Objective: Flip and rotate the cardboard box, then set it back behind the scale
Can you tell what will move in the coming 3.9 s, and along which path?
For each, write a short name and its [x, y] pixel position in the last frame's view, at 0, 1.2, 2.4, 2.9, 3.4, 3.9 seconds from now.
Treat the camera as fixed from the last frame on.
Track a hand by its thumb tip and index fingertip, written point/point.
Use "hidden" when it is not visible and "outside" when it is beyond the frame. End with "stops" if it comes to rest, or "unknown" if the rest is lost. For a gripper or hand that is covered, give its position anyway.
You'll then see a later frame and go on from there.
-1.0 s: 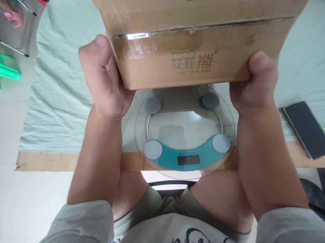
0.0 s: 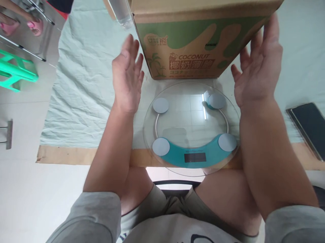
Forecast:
brown and green cardboard box: [196, 35] [196, 35] [196, 35] [194, 37] [204, 34] hidden
left hand: [127, 48]/[135, 33] [107, 88]/[86, 96] [142, 62]/[136, 37] [147, 38]/[137, 11] [149, 43]/outside unknown
right hand: [266, 40]/[260, 12] [284, 77]/[294, 87] unknown

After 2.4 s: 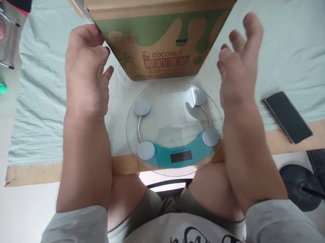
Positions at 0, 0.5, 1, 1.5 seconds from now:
left hand: [111, 65]/[99, 38] [109, 39]/[94, 10] [98, 45]/outside unknown

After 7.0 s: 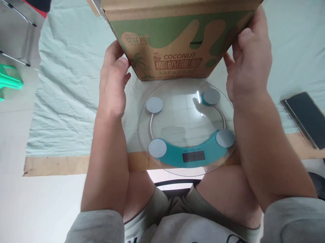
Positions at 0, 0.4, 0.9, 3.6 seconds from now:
right hand: [233, 42]/[233, 14] [270, 73]/[280, 92] [247, 93]/[264, 102] unknown

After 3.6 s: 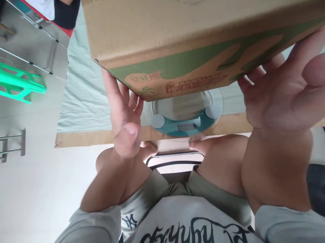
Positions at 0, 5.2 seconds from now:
brown and green cardboard box: [196, 46] [174, 8]
left hand: [138, 152]/[117, 65] outside
right hand: [307, 55]/[287, 0] outside

